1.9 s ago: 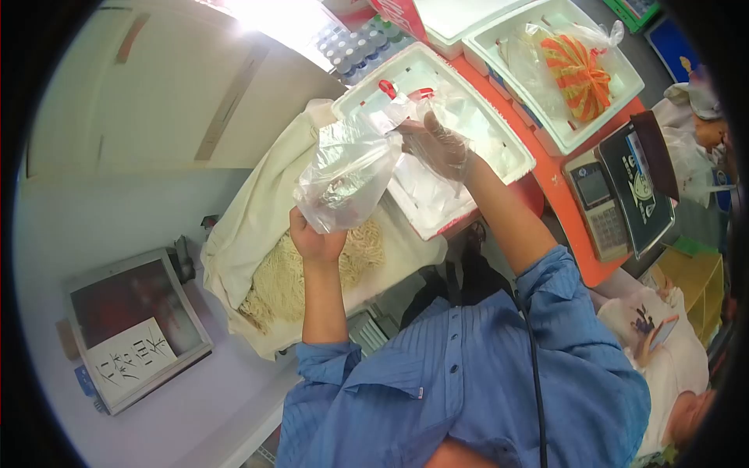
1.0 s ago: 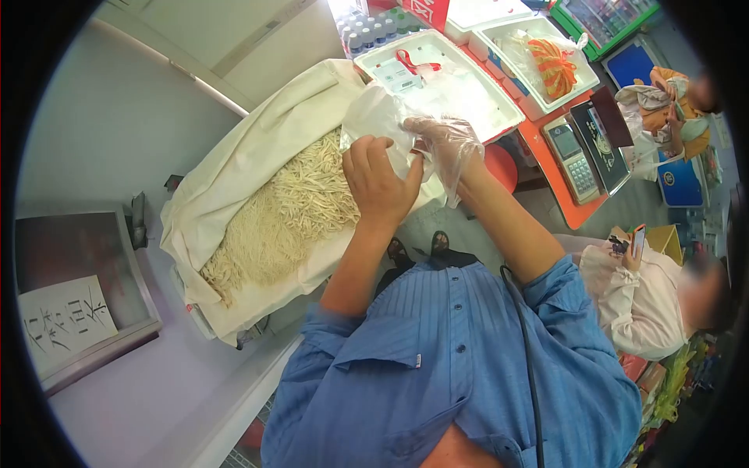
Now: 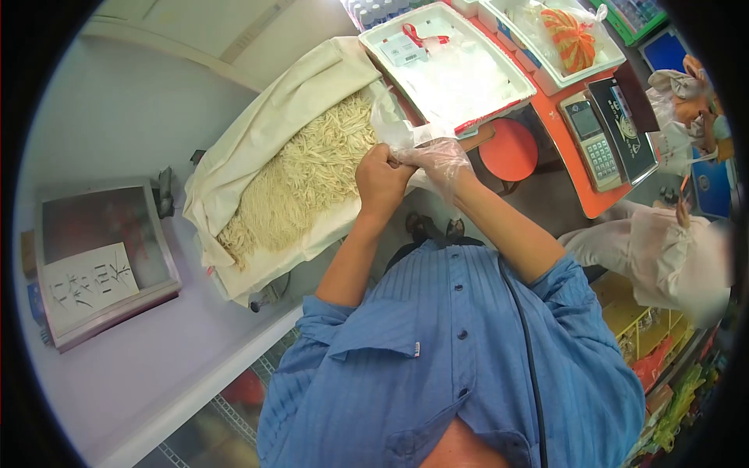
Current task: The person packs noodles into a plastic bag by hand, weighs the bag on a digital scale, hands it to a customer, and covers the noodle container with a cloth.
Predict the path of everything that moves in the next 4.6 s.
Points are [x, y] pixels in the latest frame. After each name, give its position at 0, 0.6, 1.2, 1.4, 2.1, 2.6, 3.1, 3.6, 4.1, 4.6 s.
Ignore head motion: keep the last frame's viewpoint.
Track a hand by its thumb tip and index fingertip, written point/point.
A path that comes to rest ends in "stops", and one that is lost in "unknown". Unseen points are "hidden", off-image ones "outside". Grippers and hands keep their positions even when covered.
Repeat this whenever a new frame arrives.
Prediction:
clear plastic bag: [396, 129] [411, 157] [429, 185] [410, 194] [302, 199] [267, 200] [239, 196] [237, 197] [237, 191] [235, 184]
bunch of noodles: hidden hidden hidden hidden hidden hidden hidden [310, 133] [254, 115] [265, 45]
cream cloth cover: [269, 123] [269, 123] [269, 123] [269, 123] [269, 123] [261, 149] [263, 139] stops
left hand: [417, 161]/[397, 168] [360, 177]/[347, 184] [402, 175]/[404, 172] [361, 194]/[369, 191] [268, 214]/[273, 216] [238, 220]/[246, 218] [223, 225]/[234, 216] [223, 225]/[233, 216] [221, 218]/[232, 208] [220, 209]/[230, 199]
right hand: [403, 153]/[405, 152] [473, 143]/[479, 138] [456, 157]/[455, 147] [459, 192]/[457, 175] [347, 91]/[359, 94] [309, 41]/[313, 42] [295, 135]/[313, 113] [302, 129]/[313, 118] [264, 105]/[259, 85] [232, 21]/outside

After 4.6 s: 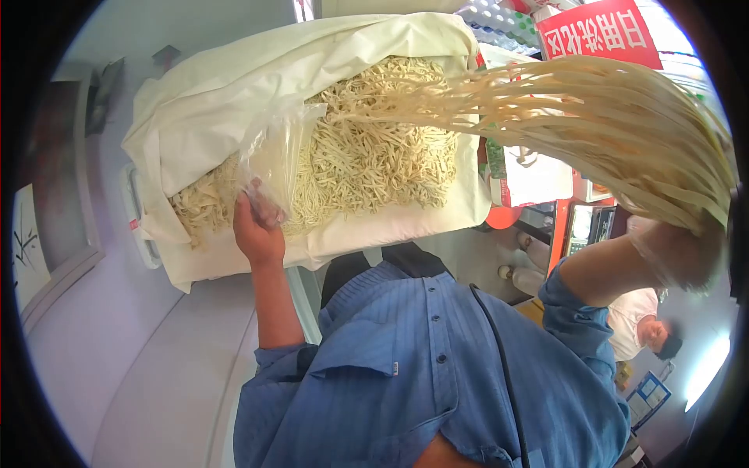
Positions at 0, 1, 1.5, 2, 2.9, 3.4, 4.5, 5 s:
clear plastic bag: [277, 158] [308, 141] [347, 101] [378, 83] [423, 113] [414, 121] [415, 96] [411, 100]
bunch of noodles: [597, 117] [416, 118] [464, 156] [593, 178] [440, 156] [420, 140] [403, 101] [413, 100]
left hand: [238, 196]/[258, 180] [261, 172]/[270, 162] [287, 130]/[309, 120] [323, 100]/[343, 90] [407, 104]/[417, 106] [400, 156]/[398, 153] [371, 95]/[376, 93] [385, 101]/[391, 103]
right hand: [681, 183]/[689, 158] [423, 130]/[426, 103] [500, 171]/[493, 167] [599, 219]/[602, 211] [465, 146]/[448, 134] [440, 126]/[431, 120] [392, 152]/[415, 132] [441, 118]/[443, 102]

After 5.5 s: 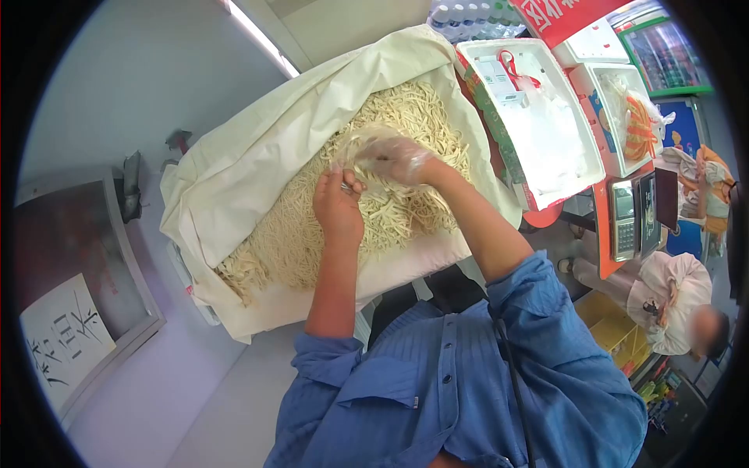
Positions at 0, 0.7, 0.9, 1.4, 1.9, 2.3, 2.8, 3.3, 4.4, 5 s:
clear plastic bag: [367, 152] [377, 154] [377, 156] [362, 166] [362, 157] [377, 162] [396, 164] [386, 160] [412, 159] [396, 164]
bunch of noodles: [370, 152] [381, 156] [386, 161] [363, 170] [362, 158] [379, 163] [392, 166] [387, 162] [412, 157] [394, 164]
left hand: [336, 165]/[345, 164] [330, 170]/[338, 166] [335, 173]/[343, 170] [337, 179]/[345, 180] [338, 183]/[346, 181] [334, 187]/[342, 180] [352, 180]/[347, 169] [373, 187]/[361, 169] [408, 204]/[402, 175] [363, 179]/[360, 161]
right hand: [372, 168]/[362, 155] [418, 194]/[423, 181] [432, 203]/[440, 189] [378, 168]/[394, 155] [363, 177]/[366, 163] [375, 182]/[375, 179] [410, 201]/[422, 182] [399, 175]/[395, 155] [431, 203]/[431, 202] [451, 204]/[456, 188]

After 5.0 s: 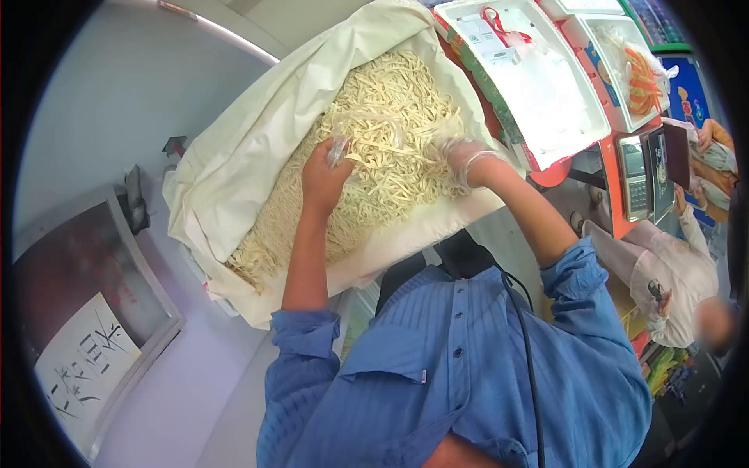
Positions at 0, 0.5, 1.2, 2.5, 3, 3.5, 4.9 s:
clear plastic bag: [380, 138] [361, 140] [378, 134] [413, 144] [411, 133] [415, 131] [398, 142]
bunch of noodles: [378, 138] [358, 141] [372, 134] [411, 145] [409, 133] [417, 131] [401, 142]
left hand: [346, 159]/[341, 140] [332, 163]/[320, 149] [357, 158]/[347, 141] [326, 137]/[318, 105] [399, 114]/[398, 98] [369, 90]/[383, 79] [335, 106]/[364, 96]
right hand: [444, 171]/[449, 155] [395, 110]/[400, 112] [432, 169]/[441, 159] [496, 97]/[481, 94] [425, 90]/[421, 82] [417, 149]/[419, 133] [414, 153]/[416, 117]

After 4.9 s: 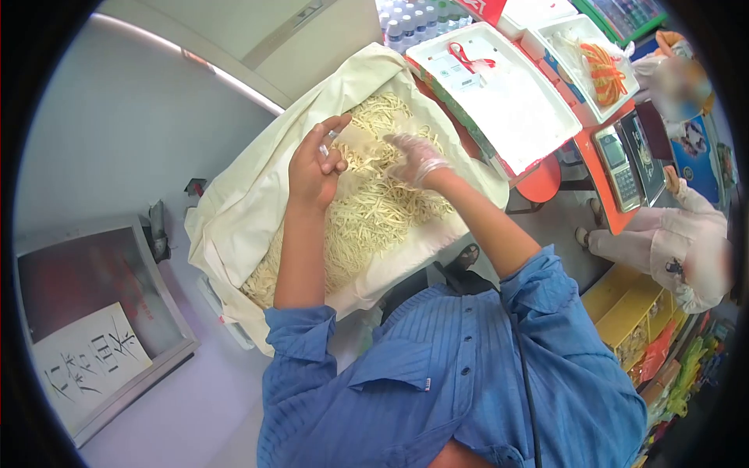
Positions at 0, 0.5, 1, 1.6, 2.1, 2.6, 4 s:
clear plastic bag: [365, 150] [419, 146] [602, 170] [680, 181] [689, 165] [686, 152] [677, 148]
bunch of noodles: [367, 150] [495, 156] [598, 176] [679, 182] [689, 167] [687, 154] [677, 150]
dark red payment code stand: [653, 130] [653, 130] [653, 130] [653, 130] [650, 119] [630, 73] [589, 75]
left hand: [318, 127]/[338, 120] [408, 105]/[444, 103] [656, 145]/[655, 155] [679, 144]/[674, 146] [657, 119]/[656, 119] [619, 52]/[622, 48] [572, 65]/[574, 50]
right hand: [389, 167]/[388, 139] [421, 156]/[420, 129] [616, 168]/[610, 152] [702, 194]/[699, 188] [704, 181]/[702, 178] [703, 166]/[701, 163] [694, 159]/[693, 158]

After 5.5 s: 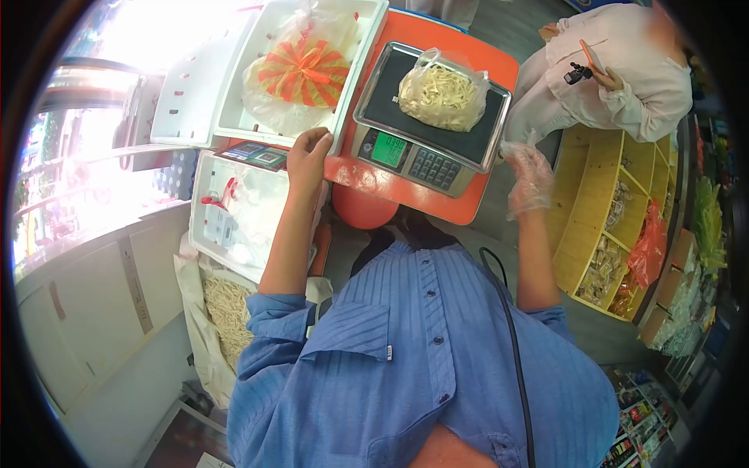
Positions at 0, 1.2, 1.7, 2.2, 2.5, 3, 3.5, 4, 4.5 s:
bunch of noodles: [442, 95] [435, 102] [434, 98] [438, 99] [439, 93] [443, 96] [425, 100] [438, 102] [443, 93]
left hand: [329, 136]/[326, 130] [419, 82]/[407, 73] [402, 83]/[400, 85] [403, 88]/[400, 88] [407, 88]/[403, 86] [411, 91]/[408, 90] [414, 93]/[413, 94] [405, 97]/[406, 96] [409, 99]/[409, 99]
right hand: [516, 152]/[514, 146] [442, 93]/[442, 79] [456, 94]/[450, 77] [459, 83]/[456, 72] [459, 68]/[452, 59] [459, 62]/[454, 53] [429, 115]/[433, 82] [456, 79]/[448, 64] [454, 53]/[450, 48]

